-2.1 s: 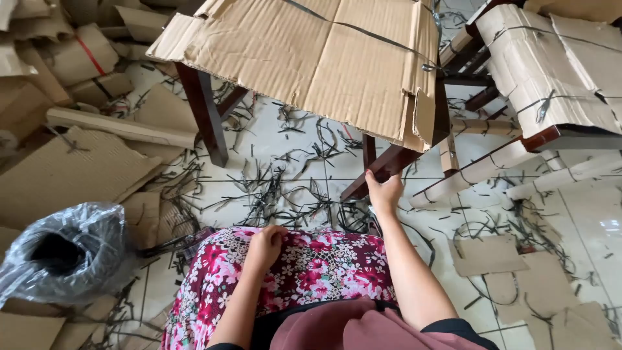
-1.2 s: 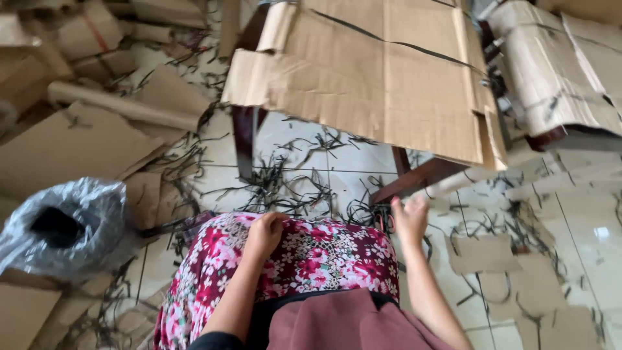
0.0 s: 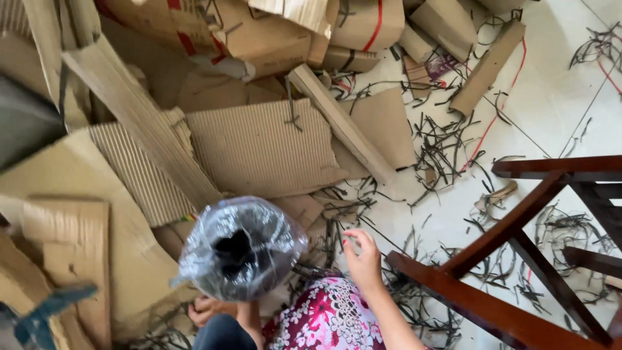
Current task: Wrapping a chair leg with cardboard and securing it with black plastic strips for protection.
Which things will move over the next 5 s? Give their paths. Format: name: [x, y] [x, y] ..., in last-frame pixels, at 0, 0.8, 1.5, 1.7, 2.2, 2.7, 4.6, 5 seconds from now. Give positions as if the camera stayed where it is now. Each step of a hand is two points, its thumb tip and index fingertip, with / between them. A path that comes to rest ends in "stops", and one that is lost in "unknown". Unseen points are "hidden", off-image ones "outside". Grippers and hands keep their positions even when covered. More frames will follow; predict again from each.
folded cardboard strip with green print: [342, 124] [380, 152] [359, 161] [306, 183] [286, 170] [329, 106] [126, 182] [181, 211]
wide curled corrugated cardboard piece: [141, 126] [141, 126] [141, 126] [141, 126] [141, 126] [141, 126] [100, 17] [200, 114]
roll of black plastic in clear wrap: [241, 248] [241, 248] [241, 248] [241, 248] [281, 221] [302, 178] [283, 214] [283, 214]
left hand: [205, 267]/[193, 274] [247, 224]/[230, 234] [254, 235]/[235, 248] [244, 228]/[223, 242] [228, 257]/[230, 262] [224, 243]/[220, 241] unknown
right hand: [345, 243]/[343, 234] [362, 183]/[362, 179] [336, 187]/[336, 197] [316, 220]/[328, 206] [299, 212]/[325, 192] [338, 159]/[358, 139] [143, 71]/[146, 65] [214, 144]/[230, 146]

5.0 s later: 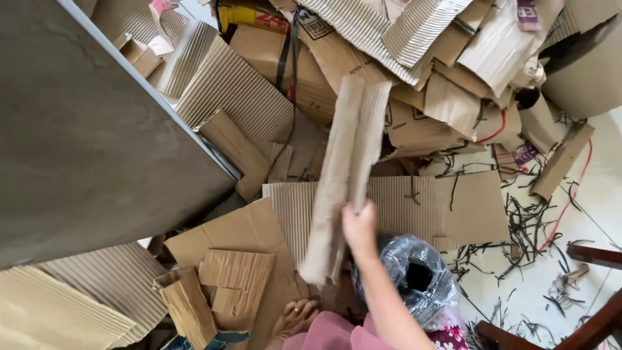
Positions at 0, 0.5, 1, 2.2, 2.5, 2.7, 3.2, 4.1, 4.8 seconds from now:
folded cardboard strip with green print: [340, 255] [380, 288] outside outside stops
wide curled corrugated cardboard piece: [340, 180] [343, 212] outside outside outside outside outside outside outside
narrow folded corrugated cardboard strip: [371, 136] [366, 178] [513, 340] outside outside outside outside stops
left hand: [313, 318]/[320, 307] [312, 306]/[314, 296] [301, 284]/[304, 280] [523, 336]/[515, 344] [503, 312]/[506, 308] [517, 318]/[523, 310] [567, 311]/[587, 288] outside/[578, 323] outside/[562, 299]
right hand: [349, 204]/[357, 206] [359, 228]/[373, 207] outside outside/[527, 345] [458, 326]/[467, 316] [446, 329]/[445, 325] outside [521, 339]/[519, 340] outside

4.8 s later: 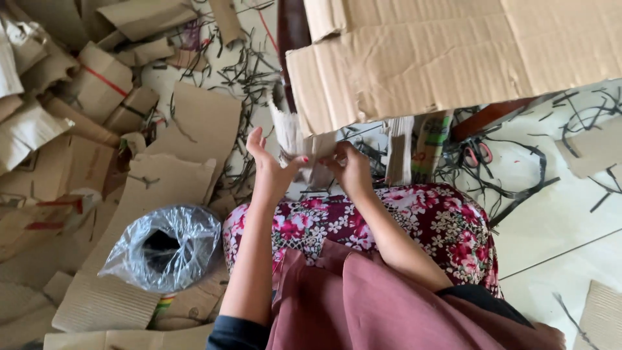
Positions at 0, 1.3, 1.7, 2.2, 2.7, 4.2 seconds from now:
red and black scissors: [475, 156] [475, 156] [475, 156] [464, 160] [506, 232] [473, 218]
black plastic strip: [326, 163] [389, 201] [393, 210] [420, 204] [419, 210] [419, 227]
left hand: [306, 157]/[258, 130] [376, 200]/[386, 205] [388, 232]/[395, 230] [417, 226]/[418, 226] [409, 232]/[417, 227] [414, 212]/[416, 205]
right hand: [317, 158]/[334, 155] [408, 207]/[405, 205] [471, 179]/[467, 176] [463, 169]/[473, 164] [498, 225]/[500, 241] [475, 228]/[484, 226]

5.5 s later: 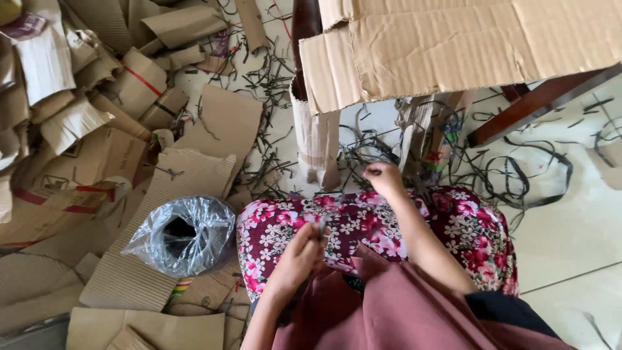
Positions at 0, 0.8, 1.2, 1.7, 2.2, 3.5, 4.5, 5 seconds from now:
black plastic strip: [322, 231] [339, 189] [346, 196] [322, 201] [253, 209] [344, 193] [321, 186] [325, 175]
left hand: [319, 243]/[329, 237] [356, 217]/[352, 217] [352, 217]/[345, 218] [299, 197]/[311, 192] [235, 186]/[242, 181] [304, 212]/[313, 208] [293, 165]/[313, 161] [319, 165]/[341, 183]
right hand: [368, 177]/[369, 173] [367, 222]/[364, 218] [362, 217]/[362, 214] [372, 206]/[367, 205] [346, 222]/[342, 213] [378, 155]/[371, 159] [344, 182]/[347, 168] [318, 196]/[316, 193]

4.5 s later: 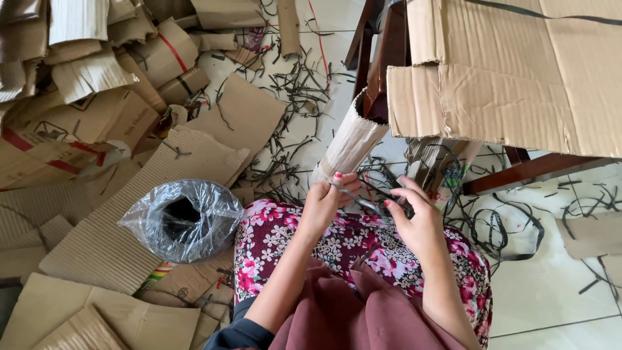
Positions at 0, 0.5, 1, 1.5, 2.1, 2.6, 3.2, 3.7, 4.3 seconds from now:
black plastic strip: [360, 199] [369, 190] [388, 167] [374, 134] [364, 126] [367, 150] [393, 137] [384, 142] [371, 142]
left hand: [339, 174]/[355, 175] [371, 180]/[380, 202] [331, 168]/[347, 165] [341, 90]/[363, 88] [331, 127]/[333, 131] [360, 156]/[359, 155] [384, 150]/[400, 142] [372, 137]/[387, 135] [365, 129]/[375, 127]
right hand: [385, 201]/[390, 189] [356, 208]/[355, 206] [437, 171]/[438, 167] [389, 120]/[391, 118] [392, 145]/[397, 140] [369, 156]/[387, 150] [398, 139]/[397, 135] [390, 149]/[392, 132] [377, 142]/[374, 147]

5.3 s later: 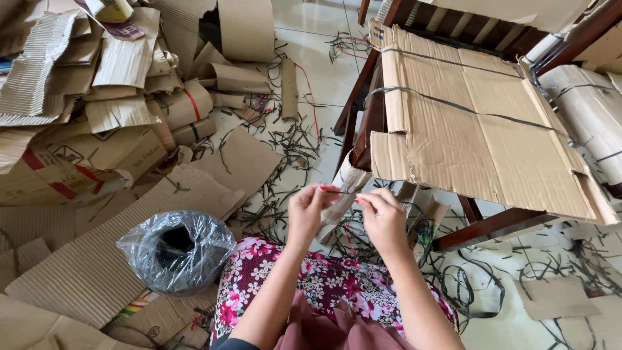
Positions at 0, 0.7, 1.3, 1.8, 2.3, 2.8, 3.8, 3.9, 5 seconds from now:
black plastic strip: [345, 193] [343, 183] [354, 188] [350, 192] [348, 182] [349, 179] [346, 182] stops
left hand: [323, 186]/[334, 187] [301, 149]/[313, 152] [350, 184]/[350, 184] [349, 190]/[350, 190] [347, 184]/[344, 185] [348, 179]/[345, 178] [344, 186]/[331, 181] [342, 187]/[335, 181] [301, 168]/[288, 176]
right hand: [359, 197]/[355, 196] [358, 201]/[360, 206] [359, 198]/[358, 201] [349, 203]/[349, 208] [351, 194]/[354, 189] [356, 188]/[347, 188] [349, 191]/[346, 191] [349, 190]/[346, 190] [374, 190]/[374, 190]

